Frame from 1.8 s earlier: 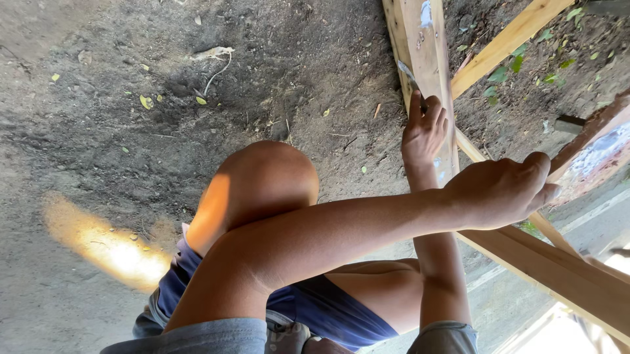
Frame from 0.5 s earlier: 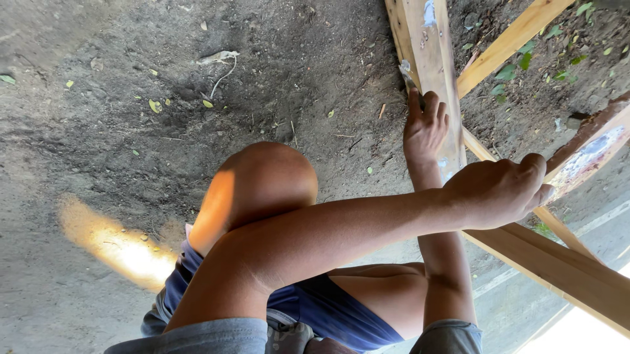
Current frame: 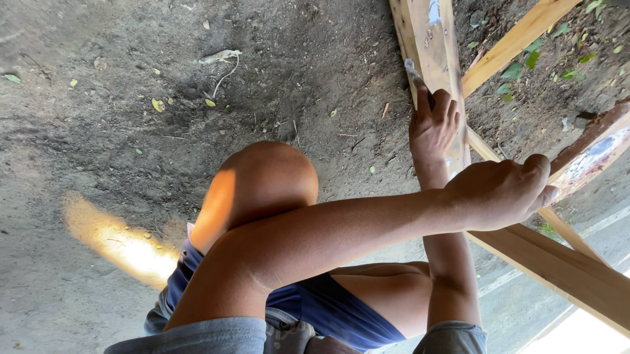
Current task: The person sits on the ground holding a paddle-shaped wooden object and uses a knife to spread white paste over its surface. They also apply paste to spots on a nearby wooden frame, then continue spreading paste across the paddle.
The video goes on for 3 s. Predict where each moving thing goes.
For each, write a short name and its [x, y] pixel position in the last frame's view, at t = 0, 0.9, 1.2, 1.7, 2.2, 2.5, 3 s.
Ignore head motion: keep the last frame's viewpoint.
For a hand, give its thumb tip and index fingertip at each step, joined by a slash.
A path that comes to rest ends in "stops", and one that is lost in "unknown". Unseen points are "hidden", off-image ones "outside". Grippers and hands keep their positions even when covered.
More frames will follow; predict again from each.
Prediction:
wooden paddle with white paste: [596, 153] [601, 149] [605, 149] [603, 139] [552, 38] [529, 56] [515, 66]
knife with black handle: [418, 81] [418, 81] [420, 73] [416, 76] [538, 145] [521, 110] [501, 115]
left hand: [552, 191]/[527, 183] [557, 187]/[530, 178] [560, 191]/[534, 183] [559, 179]/[533, 172] [488, 82]/[468, 90] [473, 92]/[454, 95] [467, 94]/[451, 93]
right hand: [426, 103]/[425, 87] [425, 97]/[423, 83] [436, 91]/[426, 74] [437, 97]/[427, 84] [531, 170]/[547, 156] [513, 138]/[537, 120] [489, 141]/[496, 123]

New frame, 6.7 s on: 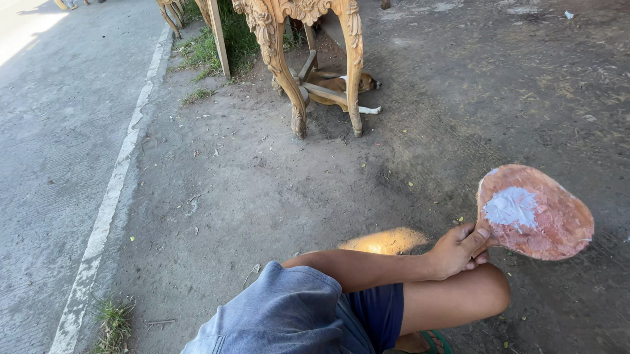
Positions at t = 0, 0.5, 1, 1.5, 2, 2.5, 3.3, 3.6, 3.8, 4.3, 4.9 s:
wooden paddle with white paste: [532, 213] [558, 218] [562, 213] [548, 219] [581, 253] [592, 276] outside outside outside outside outside
left hand: [488, 226]/[494, 240] [508, 224]/[514, 239] [504, 229]/[505, 238] [498, 234]/[489, 243] [520, 252]/[508, 261] [526, 262]/[505, 268] outside outside outside outside outside

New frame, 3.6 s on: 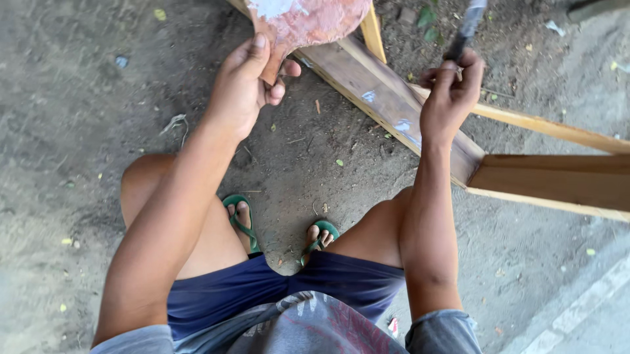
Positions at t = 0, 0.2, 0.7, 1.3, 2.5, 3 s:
wooden paddle with white paste: [305, 18] [327, 20] [369, 5] [378, 15] hidden hidden
knife with black handle: [460, 41] [415, 68] [393, 67] [390, 66] hidden hidden
left hand: [256, 38]/[280, 47] [295, 36]/[309, 54] [327, 48]/[330, 65] [341, 56]/[342, 74] outside/[327, 15] outside/[336, 21]
right hand: [451, 60]/[453, 56] [415, 92]/[426, 75] [403, 94]/[405, 74] [399, 91]/[402, 69] [342, 98]/[339, 89] [351, 92]/[353, 86]

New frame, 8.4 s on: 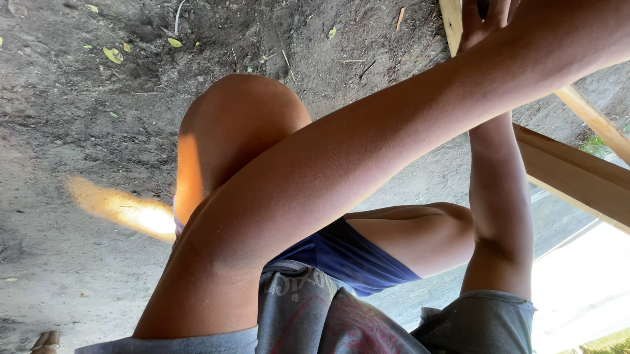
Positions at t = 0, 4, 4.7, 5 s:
knife with black handle: hidden [548, 87] [477, 99] [467, 102]
right hand: outside [553, 111]/[553, 95] [465, 124]/[483, 110] [460, 122]/[479, 110]

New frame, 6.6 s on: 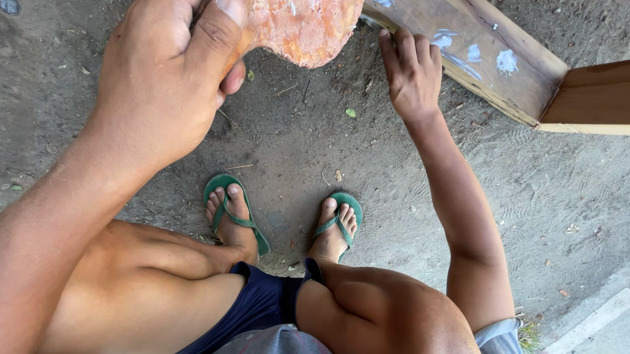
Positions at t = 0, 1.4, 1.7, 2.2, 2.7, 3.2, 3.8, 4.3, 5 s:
wooden paddle with white paste: [300, 22] [302, 31] [305, 33] [304, 41] [311, 42] [311, 25] outside outside outside
knife with black handle: [379, 25] [380, 24] [378, 27] [401, 48] [408, 43] [400, 43] [455, 62] [483, 65] [437, 66]
left hand: outside/[237, 46] [241, 3]/[233, 50] [244, 3]/[237, 49] [247, 6]/[235, 59] [253, 12]/[239, 62] [252, 26]/[233, 63] outside outside [284, 28]/[295, 47]
right hand: [395, 49]/[387, 29] [395, 47]/[389, 25] [396, 45]/[388, 26] [418, 69]/[410, 52] [424, 63]/[415, 45] [411, 64]/[408, 49] [452, 83]/[461, 66] [477, 84]/[494, 64] [443, 90]/[443, 67]

